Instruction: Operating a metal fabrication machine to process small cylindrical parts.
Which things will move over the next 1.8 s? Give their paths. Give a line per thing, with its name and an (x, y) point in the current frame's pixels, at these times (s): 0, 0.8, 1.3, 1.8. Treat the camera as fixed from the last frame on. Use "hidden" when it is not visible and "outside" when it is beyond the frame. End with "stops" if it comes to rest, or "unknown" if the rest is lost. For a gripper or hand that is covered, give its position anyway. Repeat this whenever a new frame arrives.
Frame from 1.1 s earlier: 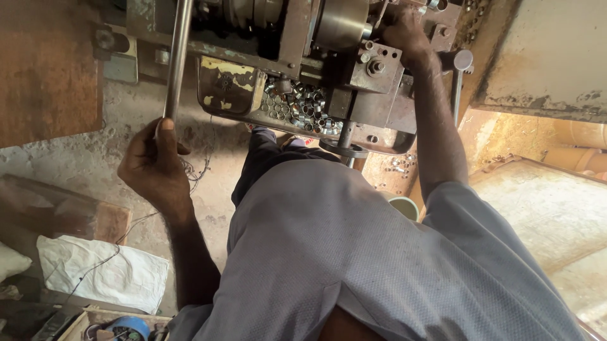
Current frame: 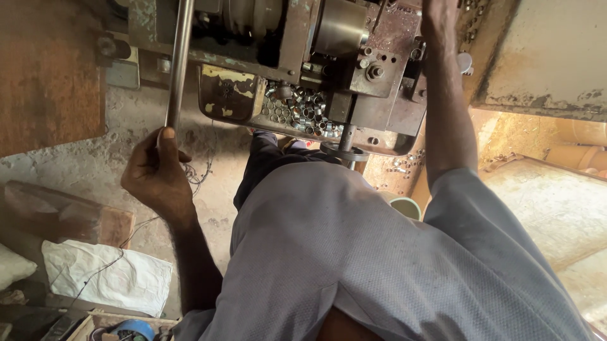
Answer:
long steel lever bar: (179, 64) (179, 51) stops

